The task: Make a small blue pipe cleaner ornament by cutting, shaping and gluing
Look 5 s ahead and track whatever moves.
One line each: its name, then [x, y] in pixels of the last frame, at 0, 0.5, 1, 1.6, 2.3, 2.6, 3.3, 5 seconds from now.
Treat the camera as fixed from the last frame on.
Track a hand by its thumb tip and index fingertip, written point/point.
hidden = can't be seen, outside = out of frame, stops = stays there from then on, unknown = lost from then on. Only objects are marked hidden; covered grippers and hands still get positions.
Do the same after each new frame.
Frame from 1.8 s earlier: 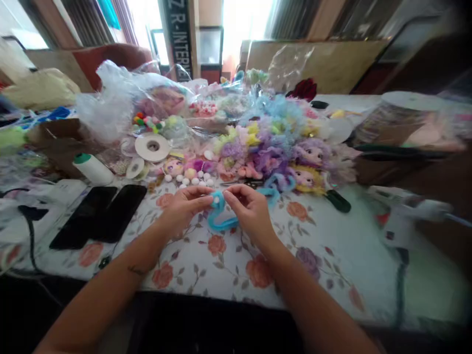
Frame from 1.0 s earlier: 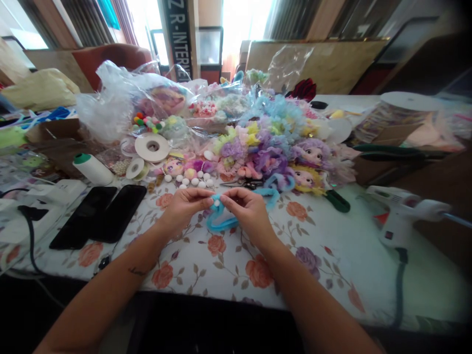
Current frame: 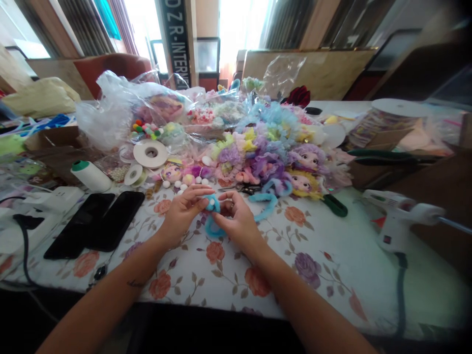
blue pipe cleaner with white bead: [212, 214] [215, 207] [212, 208] [212, 206] [214, 208] [213, 205] [214, 206] [219, 222]
left hand: [210, 200]/[215, 193] [212, 198]/[215, 196] [217, 215]/[215, 195] [214, 209]/[212, 195] [215, 209]/[210, 187] [214, 205]/[207, 184] [209, 198]/[211, 195] [210, 201]/[214, 196]
right hand: [212, 211]/[220, 201] [220, 206]/[215, 205] [217, 208]/[219, 214] [216, 206]/[215, 211] [216, 206]/[219, 214] [215, 206]/[217, 209] [215, 208]/[219, 209] unknown

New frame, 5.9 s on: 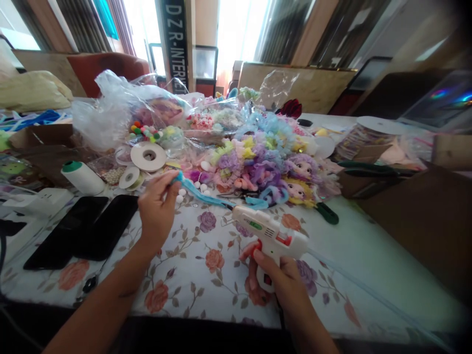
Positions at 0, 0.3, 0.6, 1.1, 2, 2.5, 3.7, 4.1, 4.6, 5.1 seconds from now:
blue pipe cleaner with white bead: [196, 194] [213, 207] [212, 208] stops
white hot glue gun: [270, 239] [270, 240] [264, 242] [258, 239] [259, 241] [260, 240] stops
left hand: [183, 186]/[183, 174] [209, 206]/[213, 199] [207, 204]/[211, 198] [209, 206]/[214, 200] stops
right hand: [251, 247]/[243, 257] [251, 250]/[245, 262] [246, 251]/[242, 263] [243, 251]/[242, 264] [243, 252]/[244, 269] stops

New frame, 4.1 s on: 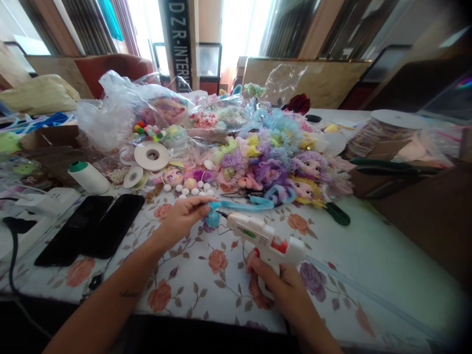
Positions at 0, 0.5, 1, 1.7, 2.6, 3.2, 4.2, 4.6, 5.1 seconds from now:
white hot glue gun: [266, 242] [266, 242] [269, 241] [269, 240] [267, 242] [268, 241] [435, 238] [415, 232] [423, 237]
left hand: [213, 206]/[218, 200] [213, 206]/[218, 200] [213, 207]/[219, 200] [213, 207]/[220, 200] [211, 206]/[218, 198] [212, 206]/[218, 199] [205, 199]/[207, 192] [210, 203]/[211, 195] [213, 206]/[214, 196]
right hand: [249, 254]/[251, 274] [249, 254]/[250, 273] [251, 254]/[251, 272] [252, 253]/[251, 273] [250, 255]/[251, 271] [251, 255]/[252, 272] [403, 240]/[403, 255] [395, 244]/[406, 266] [228, 208]/[230, 209]

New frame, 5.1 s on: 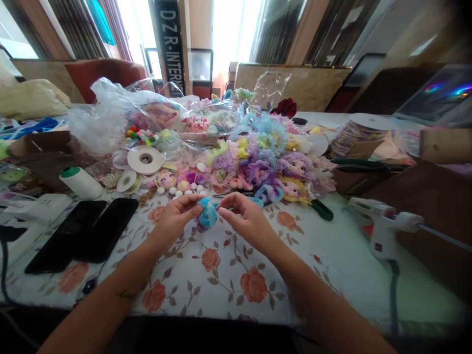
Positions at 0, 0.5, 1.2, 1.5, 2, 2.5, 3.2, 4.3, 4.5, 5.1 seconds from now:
blue pipe cleaner with white bead: [207, 212] [212, 219] [214, 223] [215, 225] stops
left hand: [204, 206]/[206, 197] [209, 212]/[209, 205] [214, 219]/[210, 212] [213, 218]/[207, 214] [215, 222]/[206, 215] [214, 222]/[204, 215] [212, 220]/[205, 218] [213, 218]/[204, 218] [212, 216]/[203, 216] [213, 220]/[207, 217]
right hand: [218, 207]/[220, 208] [216, 220]/[216, 219] [218, 223]/[217, 222] [218, 223]/[218, 223] [220, 223]/[220, 223] [219, 224]/[219, 224] [219, 223]/[219, 224] stops

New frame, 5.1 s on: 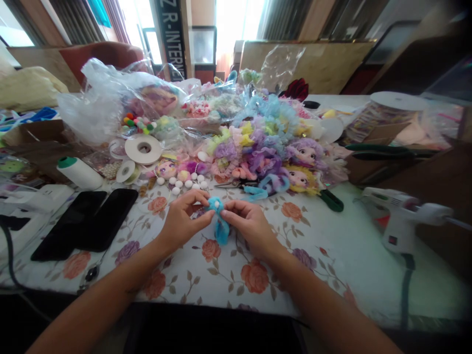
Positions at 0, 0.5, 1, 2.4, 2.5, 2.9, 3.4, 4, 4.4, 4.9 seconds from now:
left hand: [213, 211]/[207, 208] [211, 211]/[205, 209] [211, 209]/[206, 206] [210, 210]/[219, 212] [209, 210]/[217, 210] [213, 209]/[208, 195] [214, 207]/[208, 198] [214, 209]/[210, 202] [214, 213]/[209, 206] [210, 211]/[211, 208]

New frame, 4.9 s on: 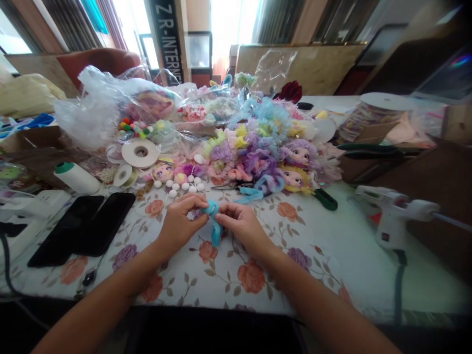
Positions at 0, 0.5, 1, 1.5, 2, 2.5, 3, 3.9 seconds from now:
blue pipe cleaner with white bead: [214, 218] [214, 218] [213, 218] [213, 218] [214, 218] [214, 219] [214, 219] [214, 203]
left hand: [206, 213]/[207, 210] [210, 215]/[204, 207] [210, 210]/[203, 206] [209, 209]/[202, 204] [209, 211]/[203, 205] [211, 213]/[206, 208] [211, 214]/[207, 211] [207, 207]/[199, 196]
right hand: [213, 214]/[217, 218] [213, 213]/[216, 218] [213, 214]/[215, 217] [213, 213]/[214, 217] [214, 215]/[215, 218] [214, 216]/[216, 220] [213, 216]/[218, 222] [218, 207]/[222, 203]

